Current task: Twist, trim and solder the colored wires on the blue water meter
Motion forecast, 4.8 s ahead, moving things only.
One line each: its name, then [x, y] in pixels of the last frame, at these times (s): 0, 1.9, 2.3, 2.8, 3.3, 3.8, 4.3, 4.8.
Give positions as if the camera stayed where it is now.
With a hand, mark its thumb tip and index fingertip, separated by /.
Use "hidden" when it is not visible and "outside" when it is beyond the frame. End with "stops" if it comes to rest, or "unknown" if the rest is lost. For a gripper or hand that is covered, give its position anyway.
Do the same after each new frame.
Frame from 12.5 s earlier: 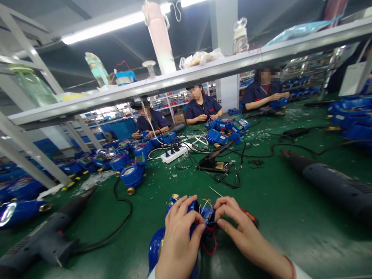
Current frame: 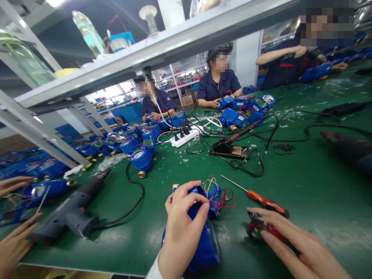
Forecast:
red-handled cutting pliers: [262, 225] [260, 225] [236, 232] [241, 220] [225, 225] [223, 223] stops
right hand: [261, 234]/[249, 220] [253, 237]/[252, 217] [236, 239]/[228, 226] [242, 236]/[229, 208] [226, 230]/[213, 210] [223, 229]/[208, 210] [226, 233]/[207, 211] [230, 234]/[207, 209]

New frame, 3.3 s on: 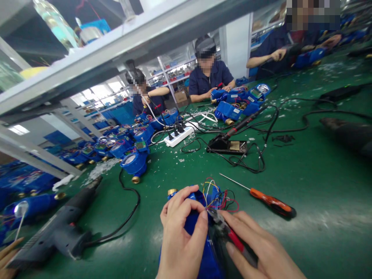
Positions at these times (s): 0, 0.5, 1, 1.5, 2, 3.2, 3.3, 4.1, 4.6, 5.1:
blue water meter: [196, 239] [195, 238] [196, 238] [199, 239] [202, 243] [201, 245] [201, 245] [203, 243] [196, 243] [196, 240]
red-handled cutting pliers: [229, 232] [226, 231] [225, 230] [227, 229] [232, 225] [230, 223] [230, 223] [266, 206] [285, 215] [249, 222]
bundle of colored wires: [217, 199] [218, 198] [220, 198] [218, 197] [219, 196] [218, 195] [218, 195] [219, 200] [220, 207] [216, 204]
left hand: [199, 210]/[205, 215] [199, 211]/[204, 215] [199, 211]/[202, 215] [200, 210]/[203, 215] [206, 202]/[213, 206] [205, 203]/[211, 207] [206, 203]/[210, 207] [203, 204]/[209, 208] [204, 207]/[209, 211] [208, 211]/[215, 216]
right hand: [230, 240]/[214, 217] [226, 238]/[209, 217] [230, 243]/[207, 219] [235, 243]/[207, 217] [233, 232]/[212, 210] [234, 231]/[213, 207] [235, 233]/[213, 208] [263, 222]/[255, 193] [276, 232]/[261, 194] [248, 244]/[228, 211]

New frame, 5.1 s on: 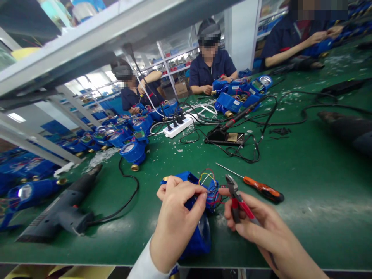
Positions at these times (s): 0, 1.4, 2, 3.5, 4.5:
red-handled cutting pliers: [239, 203] [246, 206] [272, 200] [263, 211] [264, 212]
right hand: [237, 221]/[221, 194] [250, 223]/[223, 192] [265, 215]/[252, 185] [276, 224]/[245, 201] [274, 221]/[246, 204]

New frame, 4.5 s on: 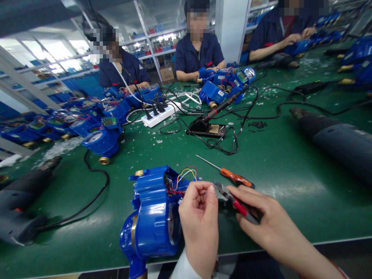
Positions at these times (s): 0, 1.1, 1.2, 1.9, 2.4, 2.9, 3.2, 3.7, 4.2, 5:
blue water meter: [152, 217] [152, 217] [152, 217] [152, 217] [152, 217] [152, 217] [152, 217] [152, 217] [152, 217] [166, 209]
red-handled cutting pliers: [236, 204] [326, 168] [290, 178] [266, 171] [269, 174] stops
bundle of colored wires: [183, 184] [185, 185] [187, 182] [190, 186] [192, 189] [192, 191] [192, 191] [192, 191] [196, 195] [198, 195]
left hand: [211, 185]/[214, 190] [208, 191]/[210, 195] [210, 191]/[211, 194] [212, 192]/[214, 196] [205, 207]/[209, 208] [210, 206]/[208, 208] [215, 206]/[208, 206] [212, 203]/[213, 206] [168, 211]/[173, 203] [176, 189]/[184, 189]
right hand: [244, 212]/[220, 196] [289, 184]/[292, 158] [281, 187]/[280, 159] [261, 172]/[258, 166] [208, 207]/[202, 207] [215, 201]/[214, 208] [215, 200]/[213, 208] [217, 195]/[220, 203] [214, 190]/[213, 197] [215, 199]/[212, 190]

